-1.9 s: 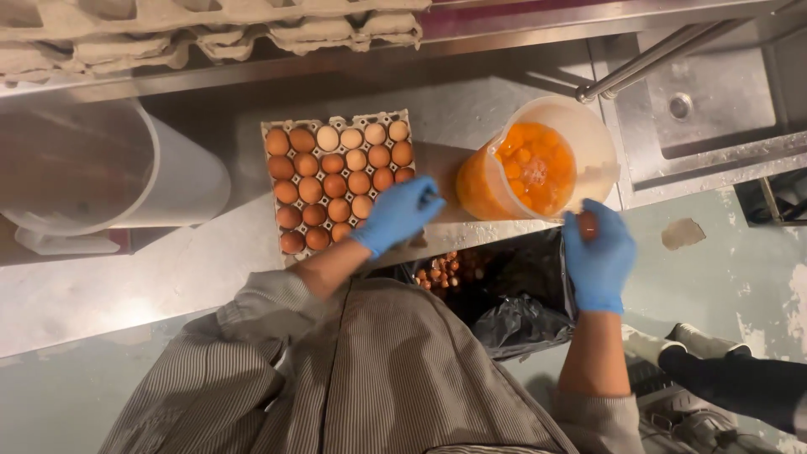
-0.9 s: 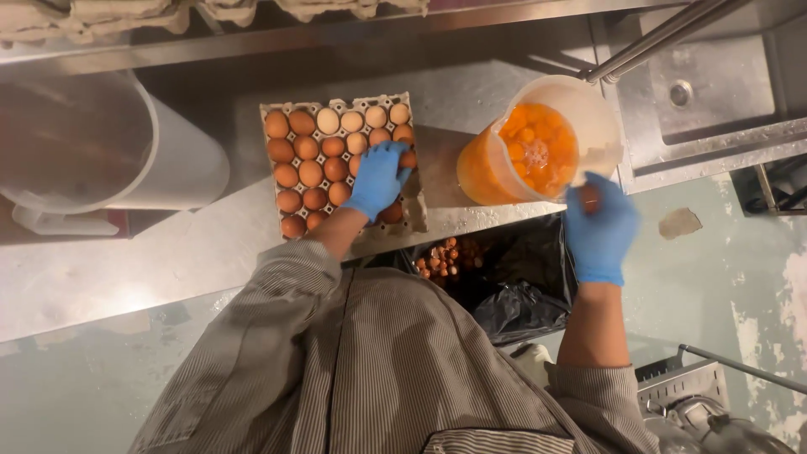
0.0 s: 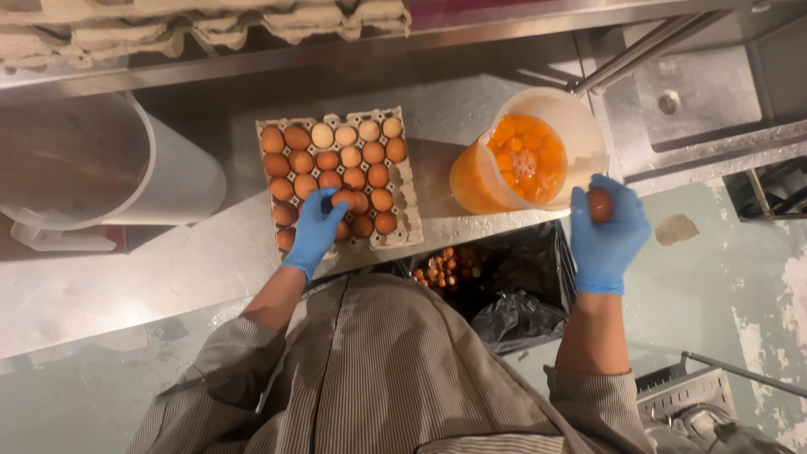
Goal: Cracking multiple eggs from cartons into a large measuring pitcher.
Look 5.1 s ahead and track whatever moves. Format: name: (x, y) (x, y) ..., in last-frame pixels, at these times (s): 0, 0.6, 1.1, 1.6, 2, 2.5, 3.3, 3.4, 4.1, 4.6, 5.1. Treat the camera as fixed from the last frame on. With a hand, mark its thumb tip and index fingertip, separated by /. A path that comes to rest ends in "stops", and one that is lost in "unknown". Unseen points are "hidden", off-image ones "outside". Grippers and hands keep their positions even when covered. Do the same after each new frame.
brown egg: (599, 204) (571, 197) (605, 197) (566, 146) (597, 229) hidden hidden hidden hidden hidden hidden
brown egg: (343, 201) (343, 199) (341, 199) (342, 198) (398, 195) (573, 218) (622, 207) (601, 231) hidden hidden hidden
brown egg: (396, 150) (396, 150) (396, 150) (396, 150) (396, 150) (390, 143) (381, 132) (397, 148) (581, 214) (578, 178) (593, 273)
pale egg: (392, 127) (392, 127) (392, 127) (392, 127) (392, 127) (392, 127) (392, 127) (392, 127) (392, 127) (400, 120) (407, 115)
left hand: (344, 203)/(333, 190) (343, 201)/(335, 189) (341, 203)/(334, 191) (341, 200)/(334, 189) (400, 207)/(397, 180) (422, 177)/(418, 161) (391, 151)/(378, 122) (409, 167)/(391, 133) (438, 177)/(431, 141) (400, 133)/(401, 126) (411, 123)/(399, 112)
right hand: (577, 189)/(594, 181) (560, 186)/(575, 175) (572, 193)/(600, 179) (545, 144)/(569, 132) (574, 222)/(622, 180) (563, 210)/(580, 198) (591, 198)/(618, 188) (572, 231)/(612, 200) (557, 206)/(585, 196) (561, 175)/(579, 164) (606, 260)/(651, 241)

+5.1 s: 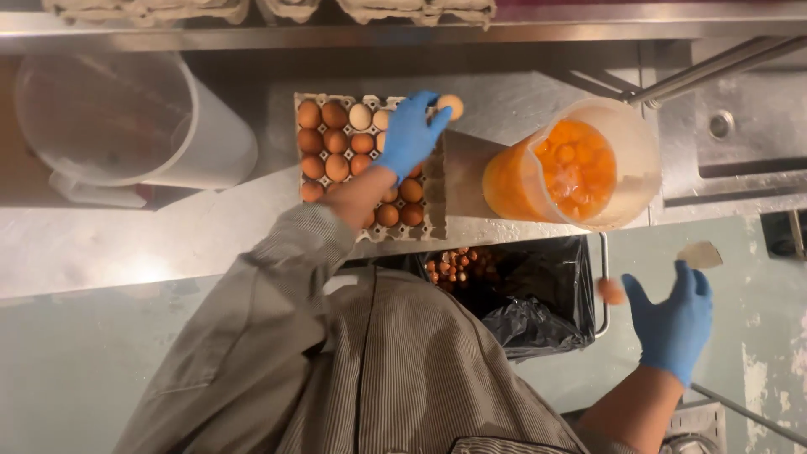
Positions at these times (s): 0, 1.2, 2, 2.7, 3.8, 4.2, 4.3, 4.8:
pale egg: (449, 107) (610, 184) hidden hidden hidden hidden hidden hidden
brown egg: (411, 214) (409, 217) (595, 227) (622, 173) hidden hidden hidden hidden
brown egg: (411, 190) (411, 190) (411, 190) (404, 192) (632, 225) (609, 182) (633, 194) (496, 266)
brown egg: (400, 163) (400, 163) (400, 163) (400, 163) (404, 171) (407, 165) (405, 166) (505, 204)
left hand: (449, 116)/(437, 104) (395, 220)/(403, 205) (518, 247)/(513, 196) (398, 201)/(395, 179) (404, 188)/(397, 162) (394, 167)/(399, 154) (398, 172)/(397, 152) (505, 231)/(504, 182)
right hand: (627, 280)/(677, 267) (603, 175)/(618, 169) (562, 223)/(592, 203) (601, 167)/(625, 163) (598, 213)/(636, 204) (585, 176)/(614, 169) (607, 186)/(638, 179) (527, 247)/(584, 201)

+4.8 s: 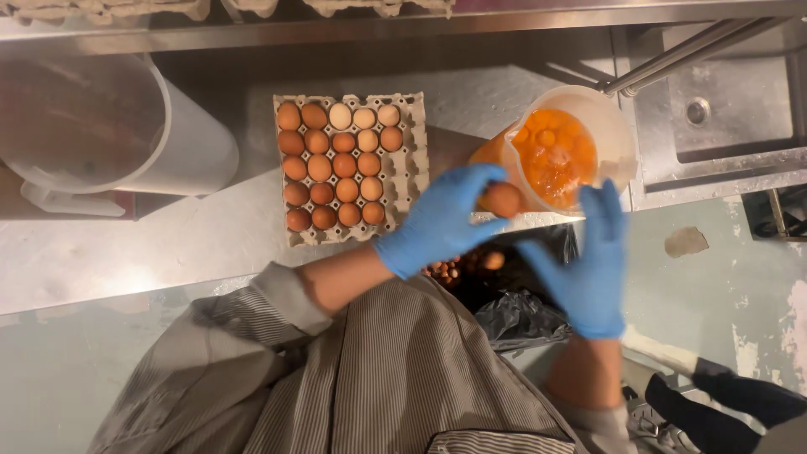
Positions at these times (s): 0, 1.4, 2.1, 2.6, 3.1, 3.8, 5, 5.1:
brown egg: (501, 199) (575, 266) hidden hidden hidden hidden hidden hidden
brown egg: (391, 139) (461, 155) (628, 210) (650, 182) hidden hidden hidden hidden
pale egg: (388, 115) (388, 115) (398, 118) (392, 117) (547, 241) (605, 222) hidden hidden
brown egg: (373, 213) (373, 213) (373, 213) (373, 213) (373, 213) (386, 218) (614, 226) (606, 224)
left hand: (502, 226)/(499, 178) (461, 172)/(464, 140) (401, 126)/(399, 100) (396, 127)/(389, 106) (533, 248)/(534, 208) (380, 233)/(379, 212) (507, 235)/(504, 185) (453, 216)/(447, 185)
right hand: (524, 241)/(578, 193) (582, 249)/(647, 213) (594, 199)/(636, 190) (621, 170)/(656, 158) (525, 243)/(552, 213) (590, 213)/(611, 204) stops

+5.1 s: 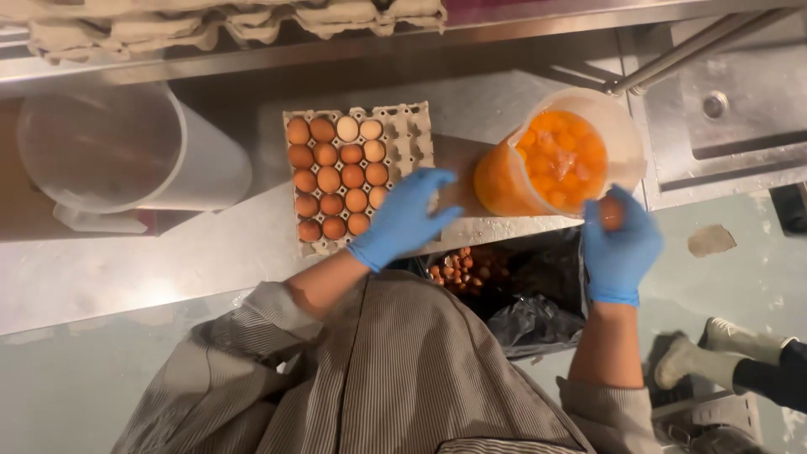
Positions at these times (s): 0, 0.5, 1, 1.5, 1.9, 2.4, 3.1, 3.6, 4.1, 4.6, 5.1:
brown egg: (610, 212) (602, 165) (648, 154) hidden hidden hidden hidden hidden hidden hidden hidden
light brown egg: (378, 197) (420, 201) (475, 207) (554, 215) (609, 217) (641, 168) hidden hidden hidden hidden hidden
brown egg: (376, 174) (376, 174) (376, 174) (376, 174) hidden hidden (421, 169) (559, 224) (613, 227) (612, 170) (597, 275)
light brown egg: (375, 150) (375, 150) (375, 150) (375, 150) (375, 150) (375, 150) (375, 150) (375, 150) (375, 150) (394, 158) (414, 166)
left hand: (455, 207)/(449, 177) (373, 192)/(374, 183) (382, 194)/(371, 173) (544, 238)/(538, 179) (398, 175)/(388, 149) (370, 169)/(374, 160) (421, 186)/(421, 159) (530, 231)/(539, 209) (372, 160)/(372, 140) (379, 152)/(381, 144) (416, 185)/(411, 155)
right hand: (589, 204)/(610, 192) (574, 160)/(610, 140) (616, 150)/(652, 139) (535, 233)/(567, 193) (583, 207)/(614, 193) (618, 162)/(644, 148) (574, 257)/(617, 231) (553, 240)/(555, 205) (595, 224)/(623, 204) (590, 166)/(613, 151) (609, 267)/(658, 231)

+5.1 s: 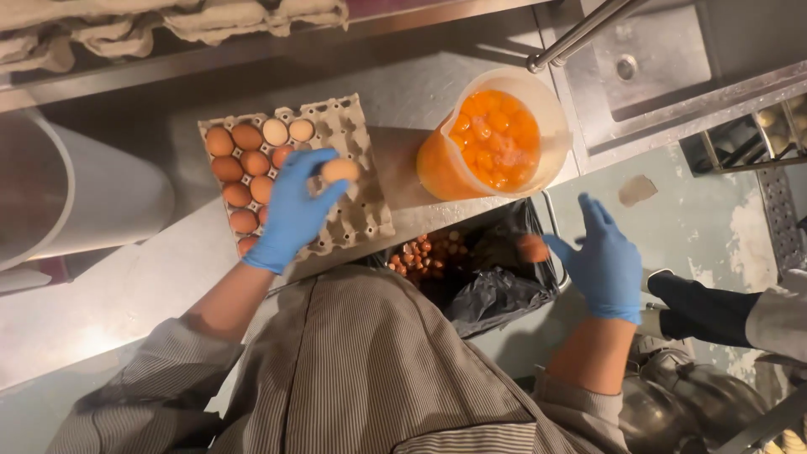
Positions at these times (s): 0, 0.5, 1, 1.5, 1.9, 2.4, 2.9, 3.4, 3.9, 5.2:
light brown egg: (340, 170) (536, 205) (558, 165) hidden hidden hidden hidden hidden hidden hidden
pale egg: (300, 130) (300, 130) (320, 135) (356, 162) (538, 210) (528, 175) (602, 192) hidden hidden hidden
cream egg: (275, 131) (275, 131) (275, 131) (275, 131) (275, 131) (279, 140) (271, 136) (483, 224) (531, 182) hidden
brown egg: (282, 156) (282, 156) (282, 156) (282, 156) (282, 156) (282, 156) (282, 156) (282, 156) (284, 163) (557, 186)
brown egg: (269, 198) (269, 198) (269, 198) (269, 198) (269, 198) (269, 198) (269, 198) (269, 198) (269, 198) (292, 183)
left hand: (345, 190)/(335, 159) (413, 198)/(400, 151) (313, 140)/(312, 124) (364, 180)/(354, 147) (411, 190)/(404, 161) (272, 151)/(268, 122) (287, 152)/(262, 130) (440, 226)/(435, 188) (277, 169)/(281, 151) (299, 190)/(282, 175)
right hand: (545, 237)/(583, 196) (507, 197)/(528, 176) (537, 157)/(563, 145) (532, 208)/(576, 173) (520, 200)/(539, 182) (510, 165)/(536, 150) (578, 177)/(606, 161) (472, 215)/(492, 189) (509, 170)/(533, 154) (528, 176)/(554, 157)

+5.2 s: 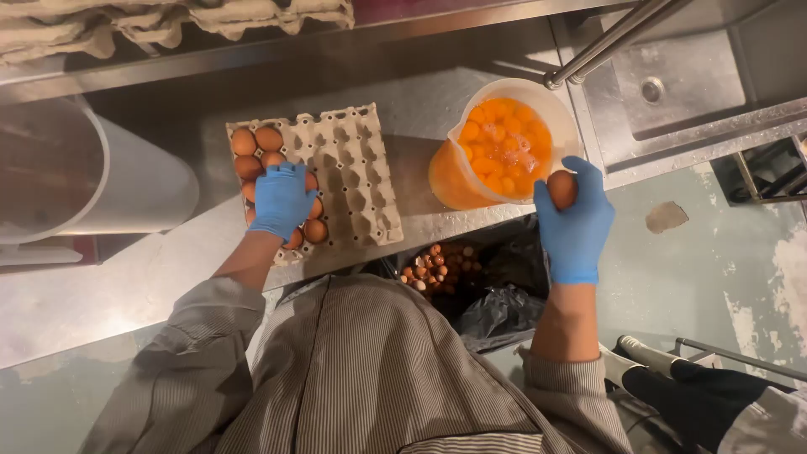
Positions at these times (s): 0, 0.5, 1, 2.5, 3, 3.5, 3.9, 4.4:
brown egg: (561, 189) (614, 195) hidden hidden hidden hidden hidden hidden
brown egg: (309, 182) (308, 180) (499, 235) hidden hidden hidden hidden hidden
brown egg: (314, 207) (314, 207) (314, 207) (462, 231) (542, 196) (597, 186) (461, 291) hidden
brown egg: (315, 231) (315, 231) (315, 231) (315, 231) (322, 234) (315, 222) (449, 227) (566, 213)
left hand: (316, 191)/(301, 175) (313, 187)/(298, 172) (496, 255)/(487, 209) (468, 240)/(458, 188) (318, 248)/(316, 227) (323, 235)/(311, 214) (452, 249)/(439, 195) (315, 259)/(302, 235)
right hand: (539, 184)/(567, 166) (585, 184)/(605, 174) (472, 241)/(506, 204) (460, 234)/(478, 196) (528, 184)/(557, 168) (578, 173)/(603, 159) (472, 258)/(500, 196) (544, 203)/(570, 186)

